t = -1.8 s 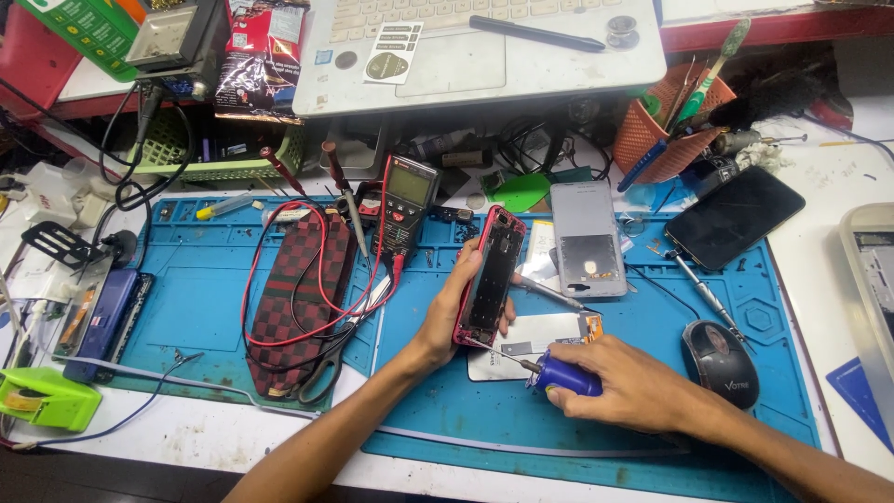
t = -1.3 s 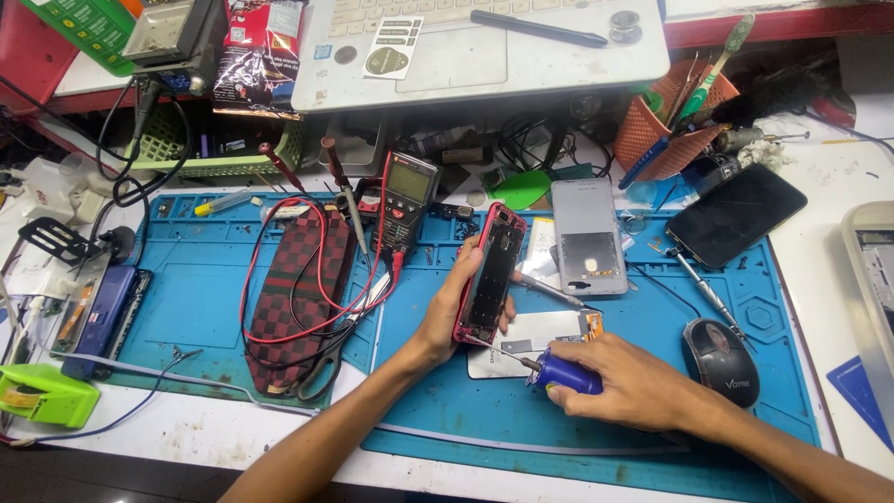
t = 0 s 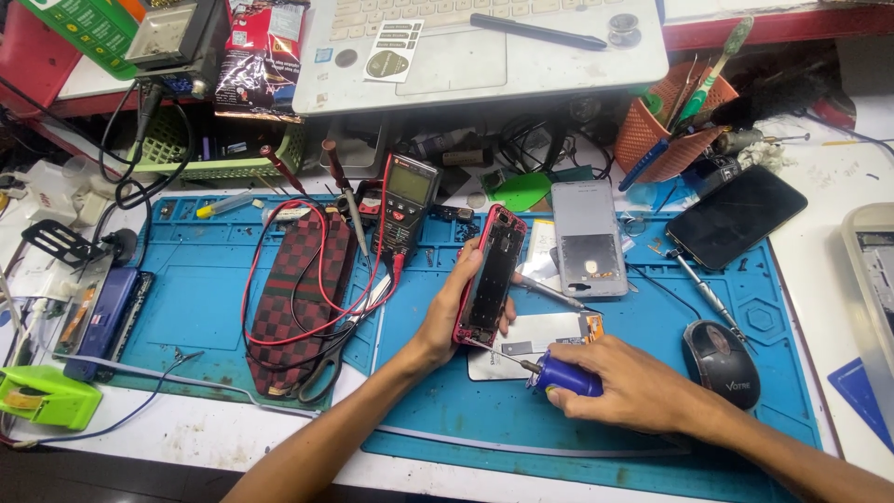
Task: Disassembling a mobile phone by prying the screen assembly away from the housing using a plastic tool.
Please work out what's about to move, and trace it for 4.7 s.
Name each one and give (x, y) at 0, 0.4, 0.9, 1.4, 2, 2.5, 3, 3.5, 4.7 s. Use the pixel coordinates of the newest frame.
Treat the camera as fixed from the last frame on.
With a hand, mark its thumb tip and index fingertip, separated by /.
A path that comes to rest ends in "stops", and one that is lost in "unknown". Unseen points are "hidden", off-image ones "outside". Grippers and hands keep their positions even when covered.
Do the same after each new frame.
left hand: (479, 253)/(500, 256) (480, 254)/(501, 256) (479, 255)/(501, 255) (479, 254)/(503, 259) (480, 254)/(500, 257) (480, 253)/(502, 259) (479, 254)/(509, 268) (475, 253)/(500, 258) (437, 250)/(510, 265)

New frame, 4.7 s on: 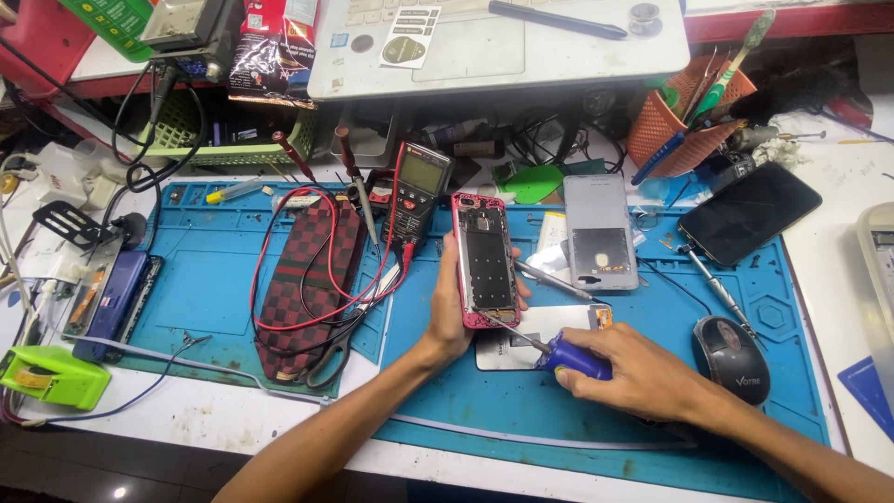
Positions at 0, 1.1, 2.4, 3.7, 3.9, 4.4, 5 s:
right hand: (560, 378)/(558, 336) (558, 381)/(550, 346) (562, 368)/(555, 335) (562, 374)/(559, 334) (562, 375)/(559, 335) (561, 377)/(553, 348) (559, 378)/(552, 357)

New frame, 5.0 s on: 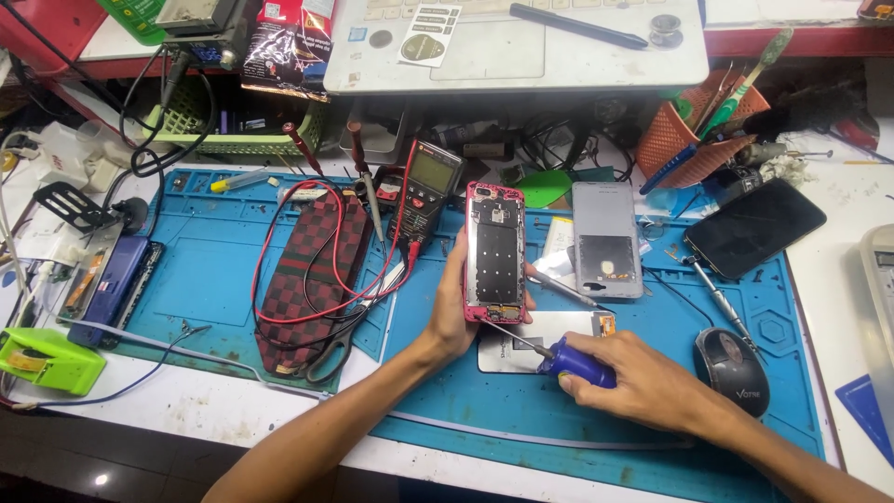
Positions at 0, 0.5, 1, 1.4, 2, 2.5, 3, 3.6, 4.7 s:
right hand: (561, 383)/(553, 361) (562, 384)/(557, 347) (563, 386)/(555, 347) (563, 386)/(556, 348) (564, 386)/(556, 353) (561, 385)/(558, 372) (561, 383)/(556, 366) (562, 377)/(557, 361) (565, 383)/(562, 342)

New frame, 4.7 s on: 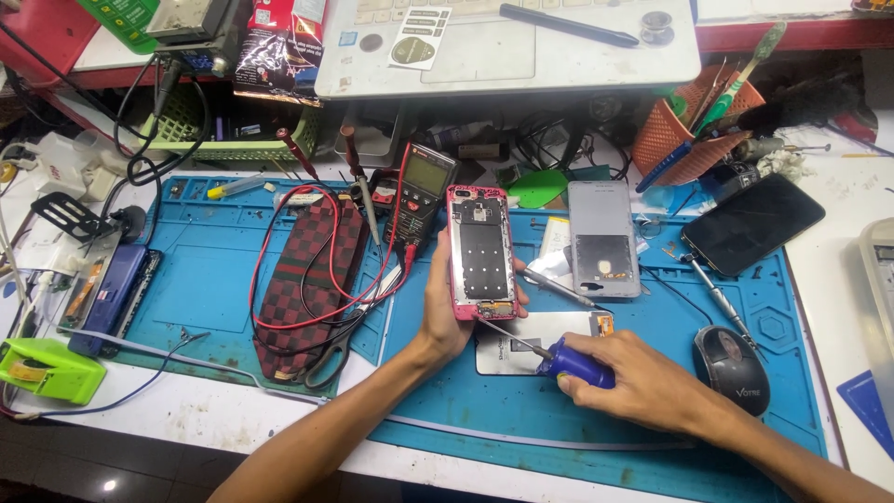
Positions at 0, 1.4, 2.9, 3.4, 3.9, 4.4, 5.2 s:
red phone housing: (481, 253) (494, 255) stops
blue corded rotary tool: (574, 363) (581, 345) (589, 333) (589, 333) (587, 335) (591, 328) (593, 325)
left hand: (444, 232)/(516, 250) (465, 236)/(526, 248) (465, 236)/(524, 244) (484, 242)/(531, 257) (497, 250)/(528, 259) (493, 252)/(520, 247) (496, 260)/(512, 236)
right hand: (563, 384)/(560, 343) (561, 357)/(568, 369) (571, 333)/(577, 358) (569, 336)/(576, 360) (567, 338)/(570, 360) (579, 327)/(567, 345) (584, 317)/(569, 341)

